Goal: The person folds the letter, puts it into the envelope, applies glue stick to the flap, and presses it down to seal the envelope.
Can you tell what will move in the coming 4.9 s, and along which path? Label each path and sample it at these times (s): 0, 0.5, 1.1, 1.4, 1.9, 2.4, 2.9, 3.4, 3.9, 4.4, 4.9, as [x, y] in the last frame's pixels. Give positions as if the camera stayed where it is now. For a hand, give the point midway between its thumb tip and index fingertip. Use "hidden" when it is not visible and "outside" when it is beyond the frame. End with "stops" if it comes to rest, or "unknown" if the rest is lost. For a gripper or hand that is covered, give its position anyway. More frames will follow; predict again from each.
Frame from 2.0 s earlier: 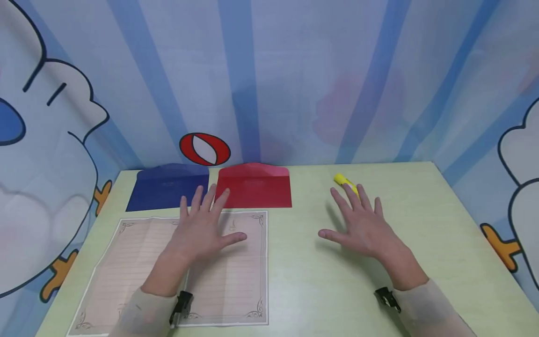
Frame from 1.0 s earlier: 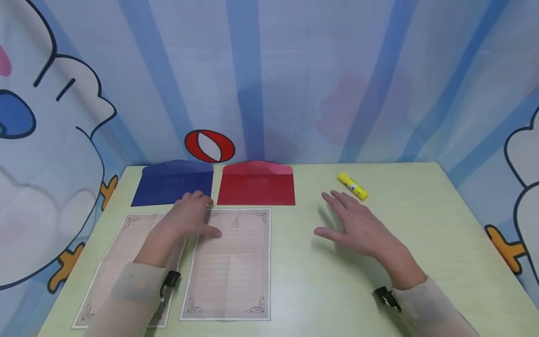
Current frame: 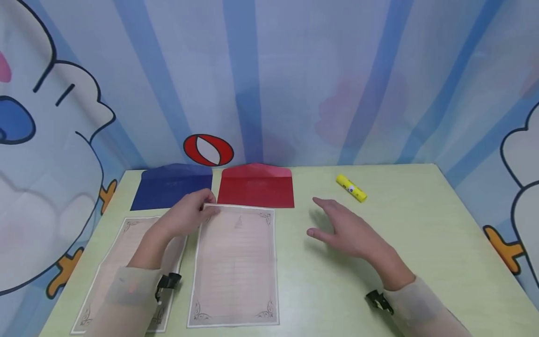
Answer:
pale pink letter paper with ornate border: [236, 261] [249, 250] [279, 231] [287, 225] [295, 200] [293, 195] [291, 205] [295, 224] [295, 243] [290, 222] [289, 198]
left hand: [221, 206] [229, 193] [246, 181] [252, 178] [260, 179] [264, 191] [260, 191] [261, 203] [284, 219] [274, 204] [266, 190]
right hand: [306, 212] [302, 209] [303, 207] [310, 202] [321, 186] [323, 178] [321, 186] [319, 192] [307, 202] [314, 190] [313, 183]

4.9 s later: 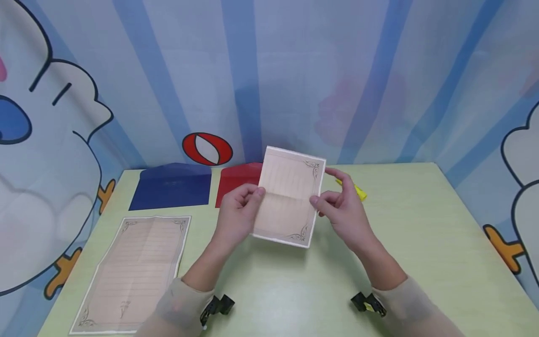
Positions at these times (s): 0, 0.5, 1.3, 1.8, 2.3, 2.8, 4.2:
pale pink letter paper with ornate border: [288, 198] [291, 195] [285, 217] [294, 240] [289, 230] [281, 218] [308, 225]
left hand: [265, 190] [268, 188] [270, 196] [288, 214] [278, 205] [263, 195] [285, 219]
right hand: [313, 183] [308, 191] [306, 202] [291, 216] [297, 212] [308, 205] [307, 204]

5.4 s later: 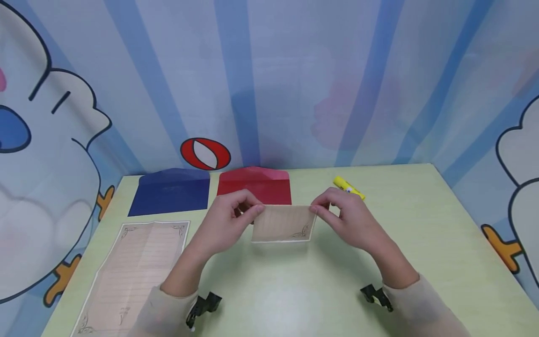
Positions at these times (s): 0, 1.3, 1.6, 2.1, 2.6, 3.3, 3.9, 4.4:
pale pink letter paper with ornate border: [283, 223] [280, 213] [282, 204] [293, 196] [304, 188] [318, 189] stops
red envelope: [255, 185] [255, 185] [255, 185] [255, 185] [255, 185] [259, 199] [270, 229] [266, 229]
left hand: [264, 208] [267, 201] [266, 199] [252, 192] [240, 199] [240, 208] [245, 222] [235, 220]
right hand: [308, 208] [298, 206] [297, 206] [309, 196] [318, 190] [327, 189] stops

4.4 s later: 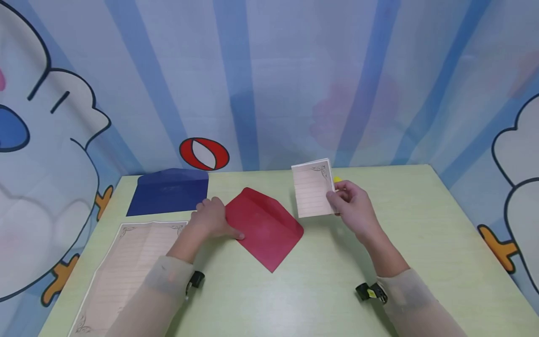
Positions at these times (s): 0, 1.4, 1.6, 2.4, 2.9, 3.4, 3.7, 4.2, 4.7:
pale pink letter paper with ornate border: [313, 189] [307, 185] [310, 184] [302, 193] [303, 196] [303, 199] [303, 199] hidden hidden
red envelope: [263, 227] [267, 200] [269, 196] [272, 196] [271, 197] [270, 202] [272, 202] [280, 205] [288, 209]
left hand: [234, 220] [239, 186] [241, 184] [250, 187] [253, 189] [256, 191] [258, 192] [262, 194] [270, 198]
right hand: [323, 189] [318, 192] [319, 190] [311, 196] [309, 197] [304, 199] [303, 199] [300, 204] [302, 199]

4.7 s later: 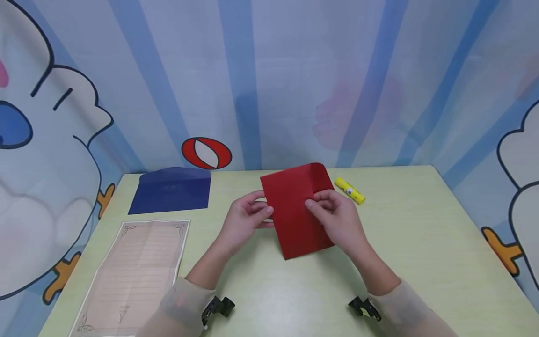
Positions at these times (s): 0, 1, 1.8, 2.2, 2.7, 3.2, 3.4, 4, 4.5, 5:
red envelope: [299, 210] [277, 190] [278, 185] [283, 193] [288, 217] [289, 221] stops
left hand: [273, 198] [254, 186] [253, 187] [240, 184] [248, 214] [251, 219] [251, 219] [251, 219] [252, 207] [257, 199]
right hand: [305, 199] [314, 190] [313, 193] [319, 192] [320, 206] [320, 213] [320, 214] [320, 215] [327, 204] [342, 186]

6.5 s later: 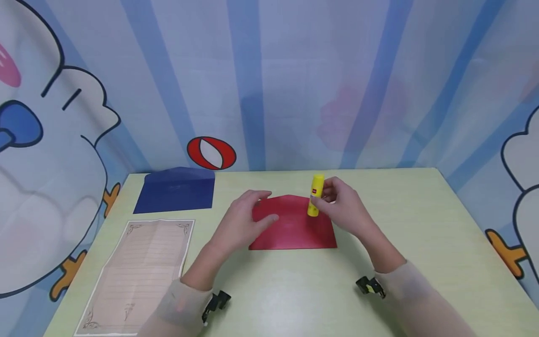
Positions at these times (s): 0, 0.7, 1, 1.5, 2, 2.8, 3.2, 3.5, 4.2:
yellow glue stick: [316, 196] [289, 218] stops
left hand: [273, 204] [288, 218] [284, 217] stops
right hand: [311, 193] [287, 214] [293, 206] [295, 208] stops

